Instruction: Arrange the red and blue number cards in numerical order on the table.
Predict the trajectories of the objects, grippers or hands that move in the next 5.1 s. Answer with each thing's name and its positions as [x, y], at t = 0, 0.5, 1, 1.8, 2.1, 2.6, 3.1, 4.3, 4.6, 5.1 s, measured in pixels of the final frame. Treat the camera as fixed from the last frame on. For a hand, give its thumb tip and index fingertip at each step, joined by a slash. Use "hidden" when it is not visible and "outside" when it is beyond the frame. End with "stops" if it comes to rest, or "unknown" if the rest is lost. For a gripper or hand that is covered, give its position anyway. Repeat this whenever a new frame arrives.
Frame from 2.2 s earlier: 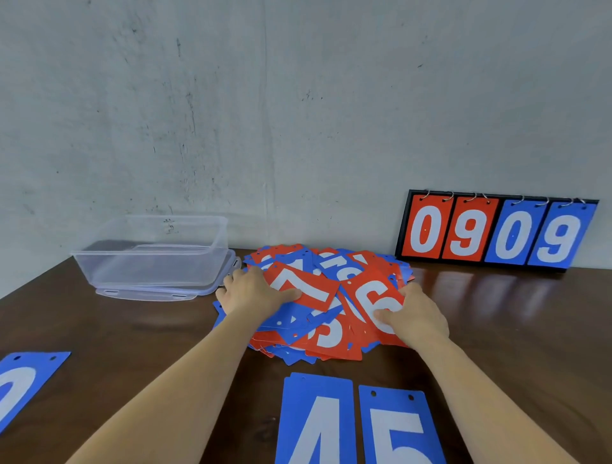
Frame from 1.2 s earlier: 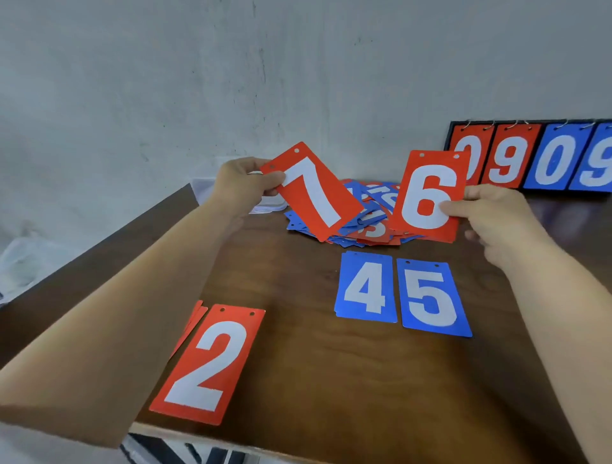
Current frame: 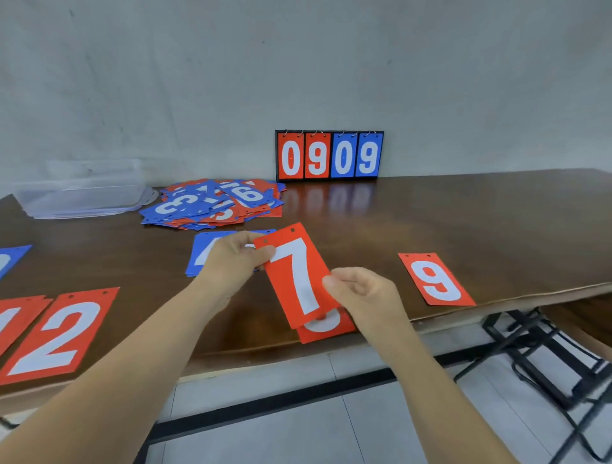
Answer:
red 7 card: [297, 275] [363, 295] stops
red 6 card: [323, 321] [309, 303] [354, 320] stops
red 9 card: [436, 279] [436, 279] [428, 278] [445, 281] [468, 279] stops
blue 3 card: [175, 206] [175, 206] [175, 206] [175, 206] [175, 206] [175, 206] [175, 206] [174, 203] [174, 199] [165, 163]
blue 9 card (looks like a 6 upside down): [247, 194] [247, 194] [247, 194] [247, 194] [247, 194] [247, 194] [247, 194] [266, 193] [268, 191] [259, 165]
left hand: [272, 244]/[272, 237] [328, 301]/[318, 276] [381, 311]/[355, 277] [378, 292]/[356, 262] [347, 271]/[331, 242] [231, 222]/[228, 207] [155, 206]/[146, 201] [181, 213]/[155, 215] [177, 215]/[151, 197] [148, 159]/[146, 159]
right hand: [327, 278]/[328, 274] [389, 294]/[394, 278] [436, 284]/[433, 274] [469, 282]/[464, 275] [411, 258]/[407, 243] [270, 204]/[275, 205] [238, 192]/[252, 194] [266, 188]/[274, 187] [268, 184]/[275, 185] [257, 160]/[261, 162]

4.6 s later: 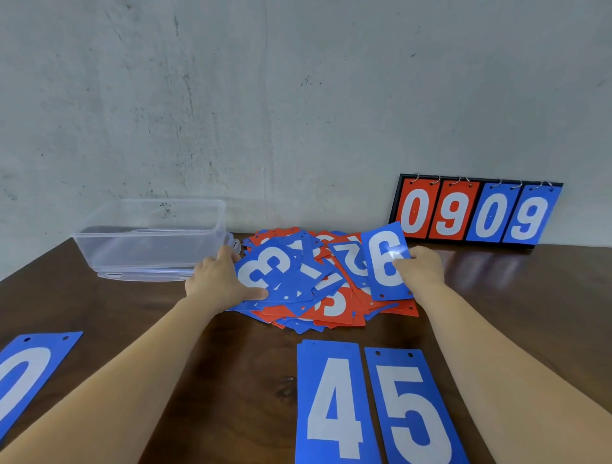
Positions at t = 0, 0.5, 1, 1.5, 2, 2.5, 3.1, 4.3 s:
blue 3 card: [265, 268] [269, 233] [241, 342] [252, 375] [254, 388] [247, 402] [257, 404] [257, 404]
blue 9 card (looks like a 6 upside down): [387, 261] [390, 233] [384, 260] [396, 332] [483, 374] [473, 389] [472, 384] [472, 384]
blue 4 card: hidden [280, 274] [280, 274] [280, 274] [280, 274] [280, 274] [280, 274] [272, 259]
left hand: [268, 293]/[236, 260] [248, 226]/[245, 226] [227, 293]/[216, 297] [262, 330]/[273, 327] [271, 336]/[281, 317] [276, 379]/[287, 350] [291, 346]/[298, 315] [275, 278]/[248, 278]
right hand: [393, 256]/[401, 256] [396, 230]/[399, 232] [387, 260]/[390, 258] [401, 339]/[400, 324] [497, 385]/[500, 375] [495, 404]/[507, 384] [445, 348]/[448, 347] [313, 266]/[318, 263]

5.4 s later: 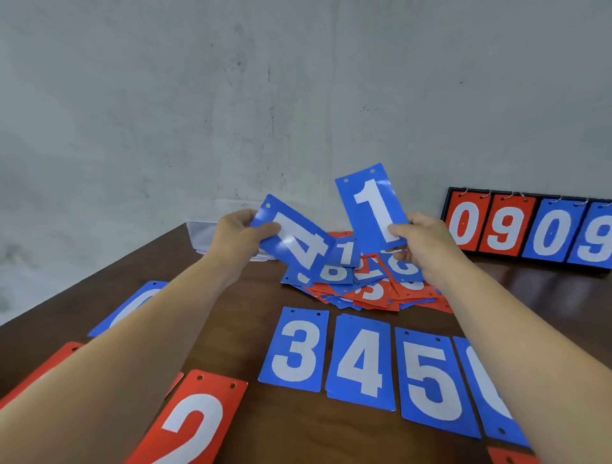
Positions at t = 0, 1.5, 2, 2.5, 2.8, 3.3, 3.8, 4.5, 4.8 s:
blue 4 card: [293, 237] [99, 287] [207, 304] [357, 347] [358, 359] stops
blue 1 card: [372, 209] [191, 317] stops
blue 1 card: [344, 253] [344, 253] [344, 253] [344, 253] [344, 253] [344, 253] [344, 250] [338, 210] [258, 223]
blue 2 card: [399, 262] [399, 262] [399, 262] [399, 262] [399, 262] [399, 262] [405, 268] [417, 229] [382, 234]
left hand: [279, 227]/[272, 232] [92, 255]/[90, 267] [206, 271]/[198, 281] [347, 310]/[322, 313] [349, 327]/[325, 311] [322, 273]/[310, 274] [360, 261]/[324, 254] [324, 226]/[323, 223] [247, 244]/[250, 227]
right hand: [389, 225]/[388, 222] [192, 334]/[198, 325] [319, 323]/[316, 319] [470, 344]/[464, 344] [457, 324]/[450, 325] [413, 286]/[419, 292] [398, 271]/[430, 262] [424, 244]/[435, 241] [411, 246]/[417, 250]

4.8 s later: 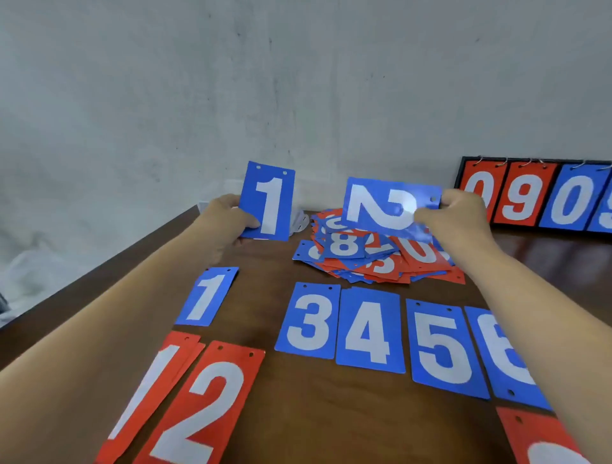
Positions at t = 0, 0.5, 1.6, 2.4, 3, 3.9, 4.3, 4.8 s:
blue 1 card: [267, 201] [186, 248] [211, 298] stops
blue 2 card: [391, 208] [298, 255] [266, 310] [261, 310] stops
blue 6 card: [335, 223] [335, 223] [335, 223] [335, 223] [335, 223] [351, 221] [348, 211] [332, 194]
red 0 card: [419, 251] [419, 251] [419, 251] [419, 251] [419, 251] [418, 243] [423, 241] [425, 206]
left hand: [256, 221]/[258, 205] [167, 268]/[169, 268] [198, 294]/[212, 265] [240, 281]/[246, 258] [326, 245]/[323, 237] [350, 228]/[328, 219] [336, 216]/[330, 202] [326, 183]/[326, 182]
right hand: [421, 218]/[427, 222] [319, 250]/[315, 243] [255, 293]/[261, 268] [278, 287]/[291, 271] [406, 246]/[410, 245] [405, 252]/[434, 232] [430, 237]/[439, 230] [433, 196]/[435, 201]

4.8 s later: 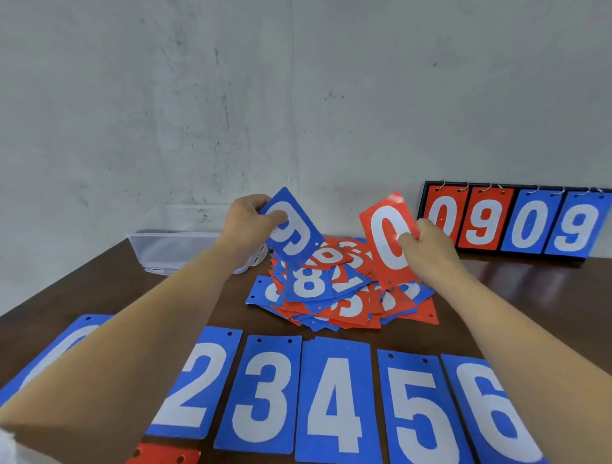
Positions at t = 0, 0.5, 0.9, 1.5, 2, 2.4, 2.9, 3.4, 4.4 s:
blue 6 card: [289, 228] [229, 249] [149, 266] [91, 306] [121, 329] [165, 384] [184, 395] [217, 420] [500, 396]
red 0 card: [393, 238] [342, 261] [273, 278] [180, 364] [75, 451] outside outside outside outside
left hand: [283, 215]/[282, 214] [205, 261]/[200, 254] [123, 285]/[122, 290] [55, 341]/[36, 288] [58, 435]/[63, 435] outside outside outside [331, 420]/[316, 368]
right hand: [400, 228]/[402, 232] [356, 254]/[363, 263] [301, 285]/[297, 275] [212, 343]/[215, 331] [91, 369]/[116, 372] [138, 393]/[160, 338] [138, 406]/[203, 329] [179, 425]/[196, 400] [518, 408]/[530, 401]

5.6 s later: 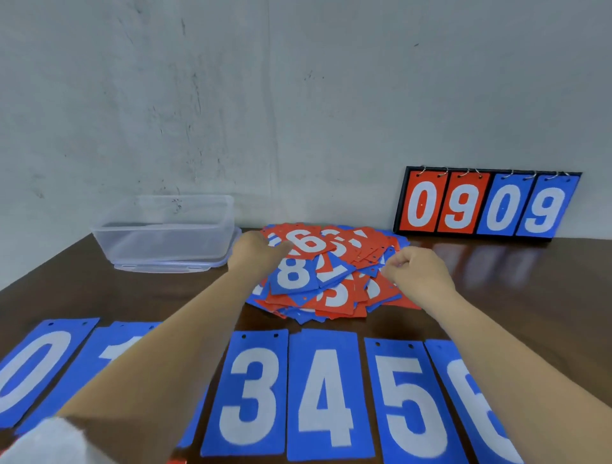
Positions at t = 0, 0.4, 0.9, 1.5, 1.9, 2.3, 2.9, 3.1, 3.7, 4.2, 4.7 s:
red 6 card: [304, 241] [301, 240] [326, 218] [441, 250] [491, 284] [528, 332] outside outside outside outside outside
red 5 card: hidden hidden [328, 177] [354, 245] [367, 276] [371, 330] outside outside outside outside outside
left hand: [288, 242]/[267, 255] [308, 244]/[272, 241] [313, 226]/[304, 216] [339, 260]/[345, 251] [351, 294]/[349, 279] [354, 355]/[345, 332] outside/[354, 454] outside outside outside outside
right hand: [383, 265]/[385, 266] [378, 255]/[378, 252] [367, 231]/[374, 235] [462, 237]/[455, 251] [513, 271]/[518, 274] [553, 321]/[558, 323] outside outside outside outside outside

